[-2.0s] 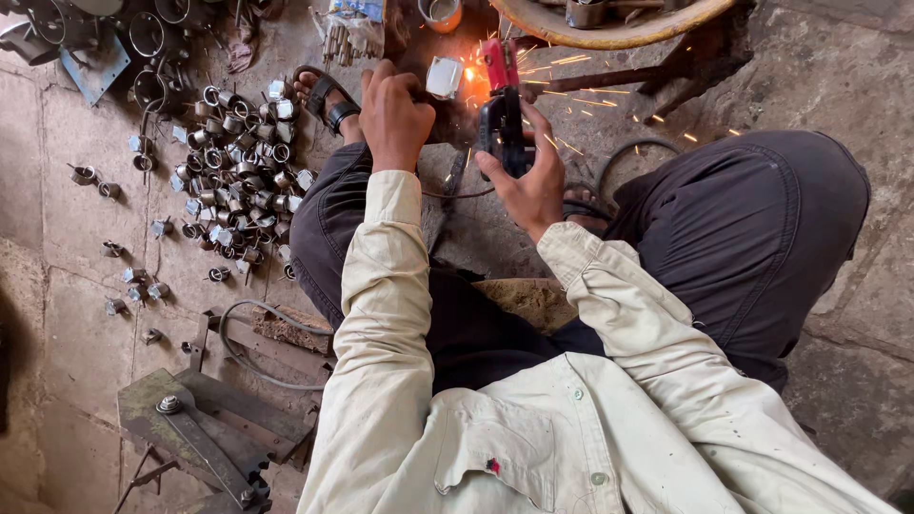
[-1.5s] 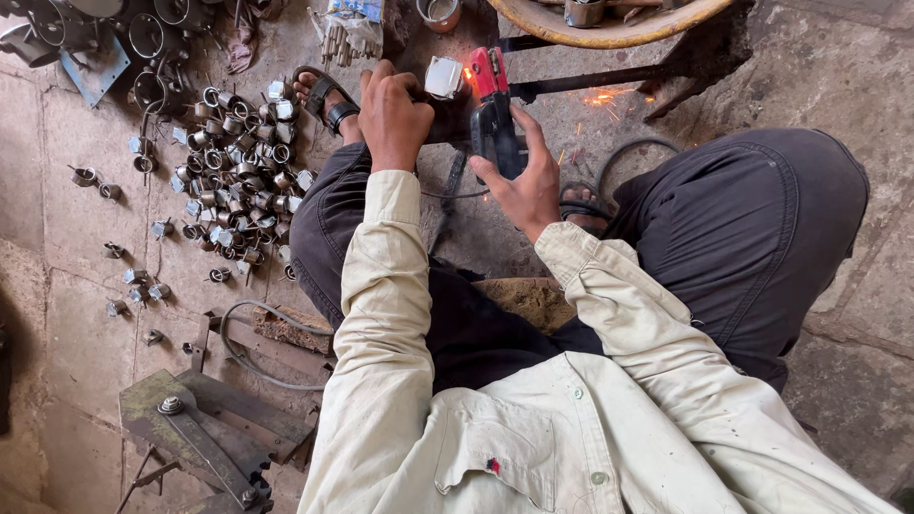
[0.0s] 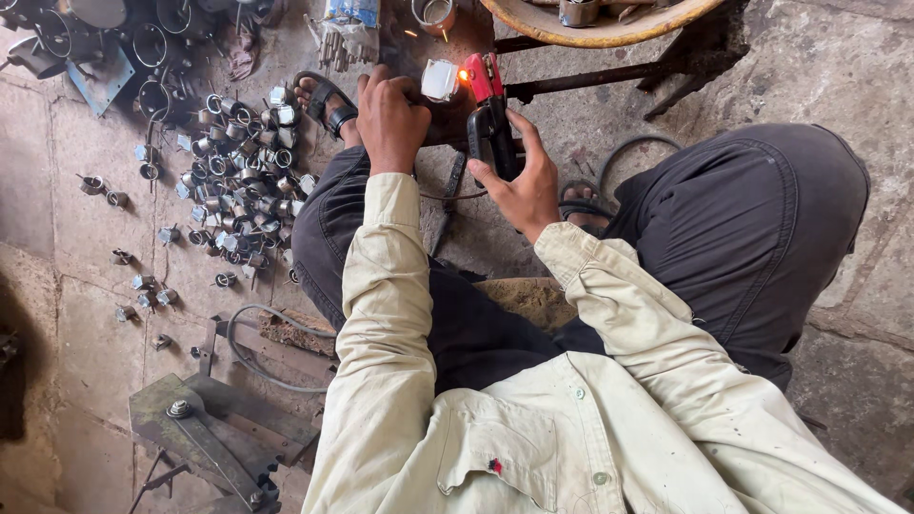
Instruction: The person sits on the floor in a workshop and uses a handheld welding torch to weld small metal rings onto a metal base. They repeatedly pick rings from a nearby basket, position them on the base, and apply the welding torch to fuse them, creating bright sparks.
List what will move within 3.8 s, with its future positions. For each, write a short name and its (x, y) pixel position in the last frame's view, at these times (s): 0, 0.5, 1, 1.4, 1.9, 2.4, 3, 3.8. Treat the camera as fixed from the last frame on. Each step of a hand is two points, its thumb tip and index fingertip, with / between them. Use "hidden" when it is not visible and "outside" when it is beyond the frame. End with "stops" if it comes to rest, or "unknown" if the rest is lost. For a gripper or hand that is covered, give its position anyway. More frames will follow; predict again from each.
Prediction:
red and black electrode holder: (490, 117) (489, 118) (491, 118) (522, 97) (535, 94) (538, 96) (752, 52) (783, 27)
metal ring with plate and stem: (440, 80) (440, 81) (441, 80) (444, 84) (427, 81) (147, 206) hidden hidden
left hand: (410, 107)/(416, 99) (409, 107)/(414, 91) (416, 100)/(413, 95) (417, 107)/(416, 96) (390, 100)/(393, 91) (254, 161)/(182, 142) (439, 108)/(421, 54) outside
right hand: (472, 164)/(507, 111) (470, 164)/(507, 110) (474, 164)/(510, 110) (498, 141)/(538, 89) (513, 137)/(550, 88) (530, 133)/(552, 88) (714, 86)/(767, 22) (763, 57)/(794, 16)

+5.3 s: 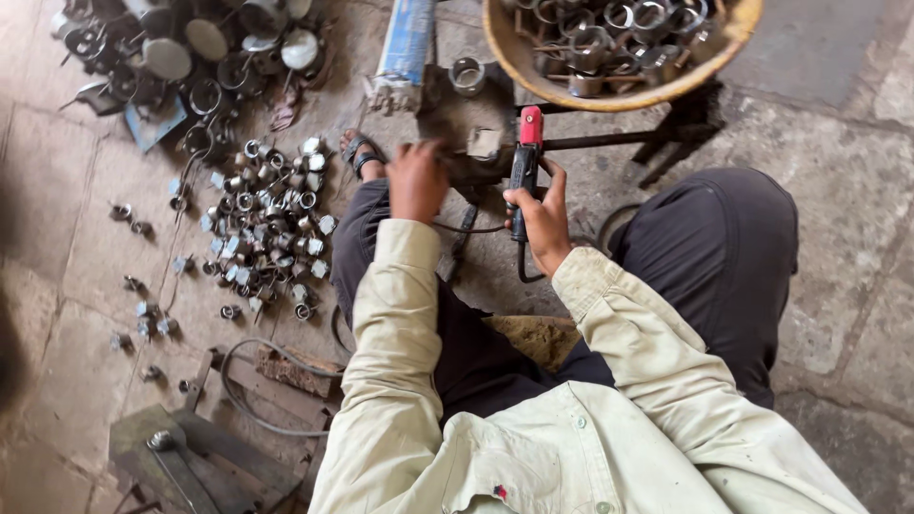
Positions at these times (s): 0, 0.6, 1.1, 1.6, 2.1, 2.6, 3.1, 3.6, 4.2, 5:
red and black electrode holder: (526, 164) (530, 161) (514, 171) (514, 173) (512, 171) (512, 172) (511, 173) (532, 159) (575, 150) (572, 148)
left hand: (442, 158)/(446, 140) (448, 161)/(448, 150) (451, 158)/(452, 151) (452, 161)/(454, 155) (453, 162)/(454, 155) (452, 158)/(454, 153) (453, 156)/(450, 152) (453, 155)/(451, 152) (386, 112)/(375, 106) (370, 119)/(366, 113)
right hand: (510, 193)/(536, 158) (509, 200)/(546, 159) (496, 215)/(529, 164) (497, 217)/(532, 166) (495, 216)/(530, 164) (495, 214)/(529, 164) (495, 213)/(530, 162) (511, 201)/(549, 152) (555, 173)/(574, 149) (559, 169)/(570, 149)

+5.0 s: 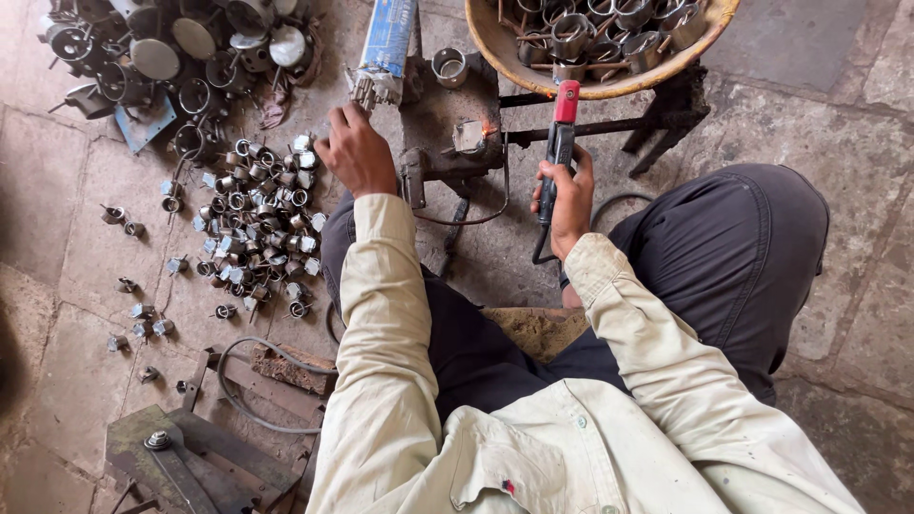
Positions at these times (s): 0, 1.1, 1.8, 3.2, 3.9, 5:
red and black electrode holder: (560, 144) (581, 147) (564, 141) (551, 161) (558, 148) (555, 196)
thin welding electrode rod: hidden (375, 155) (528, 199) (431, 180) (416, 182) (452, 162)
left hand: (355, 118)/(351, 112) (387, 203)/(377, 186) (515, 253)/(521, 222) (408, 195)/(410, 182) (401, 198)/(404, 181) (405, 172)/(390, 158)
right hand: (547, 166)/(558, 145) (544, 176)/(576, 150) (559, 169)/(582, 138) (545, 188)/(524, 164) (544, 183)/(540, 163) (529, 228)/(541, 199)

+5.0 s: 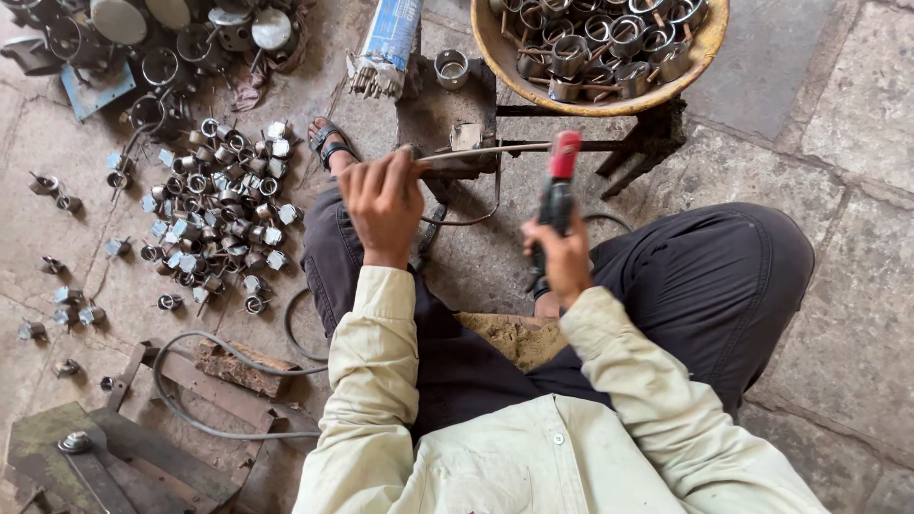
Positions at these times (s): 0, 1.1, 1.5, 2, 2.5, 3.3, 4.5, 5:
red and black electrode holder: (558, 197) (694, 261) (755, 272) (618, 265) (688, 280) (666, 270) (612, 313) (604, 305)
thin welding electrode rod: (464, 153) (694, 167) (745, 182) (646, 170) (702, 177) (672, 178) (550, 202) (544, 200)
left hand: (417, 156)/(404, 141) (416, 163)/(409, 141) (424, 160)/(420, 140) (433, 163)/(430, 141) (434, 161)/(431, 140) (439, 161)/(436, 141) (422, 152)/(424, 144) (423, 152)/(424, 145)
right hand: (532, 226)/(543, 200) (634, 272)/(714, 242) (694, 273)/(748, 258) (592, 287)/(652, 245) (626, 288)/(709, 263) (615, 284)/(692, 256) (567, 334)/(616, 297) (558, 330)/(604, 293)

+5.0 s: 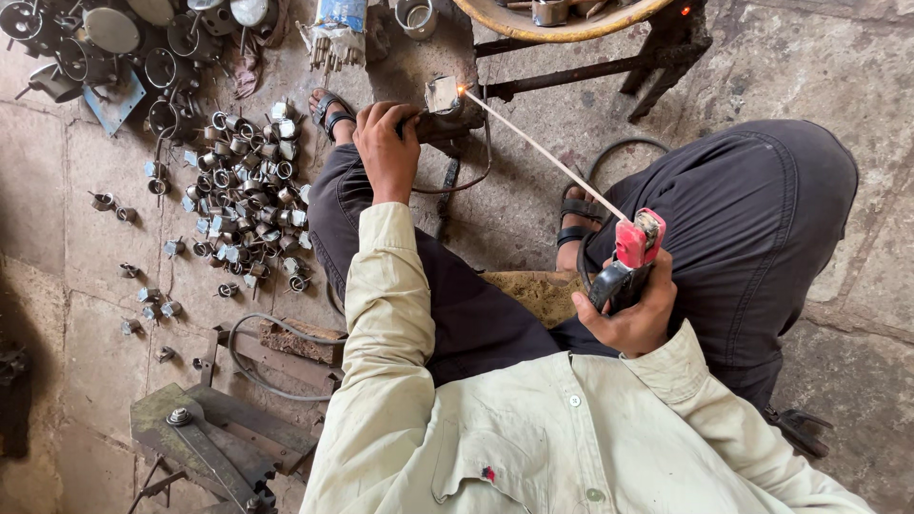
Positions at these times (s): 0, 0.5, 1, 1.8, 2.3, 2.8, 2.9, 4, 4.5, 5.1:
red and black electrode holder: (628, 266) (633, 263) (644, 251) (638, 258) (637, 255) (632, 255) (632, 256) (661, 246) (713, 291) (839, 167)
metal ring with plate and stem: (441, 94) (442, 95) (442, 94) (442, 95) (441, 95) (440, 96) (440, 96) (438, 93) (447, 120) (140, 211)
thin welding electrode rod: (546, 154) (554, 159) (565, 152) (552, 149) (552, 151) (556, 154) (560, 156) (584, 117) (688, 76) outside
left hand: (413, 119)/(413, 111) (415, 118)/(415, 111) (414, 119)/(413, 112) (415, 120)/(414, 112) (413, 120)/(412, 112) (414, 119)/(415, 112) (413, 119)/(415, 112) (418, 114)/(416, 108) (415, 129)/(421, 115) (199, 227)/(192, 221)
right hand: (578, 298)/(629, 251) (580, 297)/(629, 249) (589, 290)/(637, 235) (582, 294)/(632, 250) (582, 294)/(630, 246) (580, 290)/(626, 246) (579, 290)/(625, 248) (601, 271)/(655, 225) (658, 289)/(726, 259) (768, 186)/(838, 136)

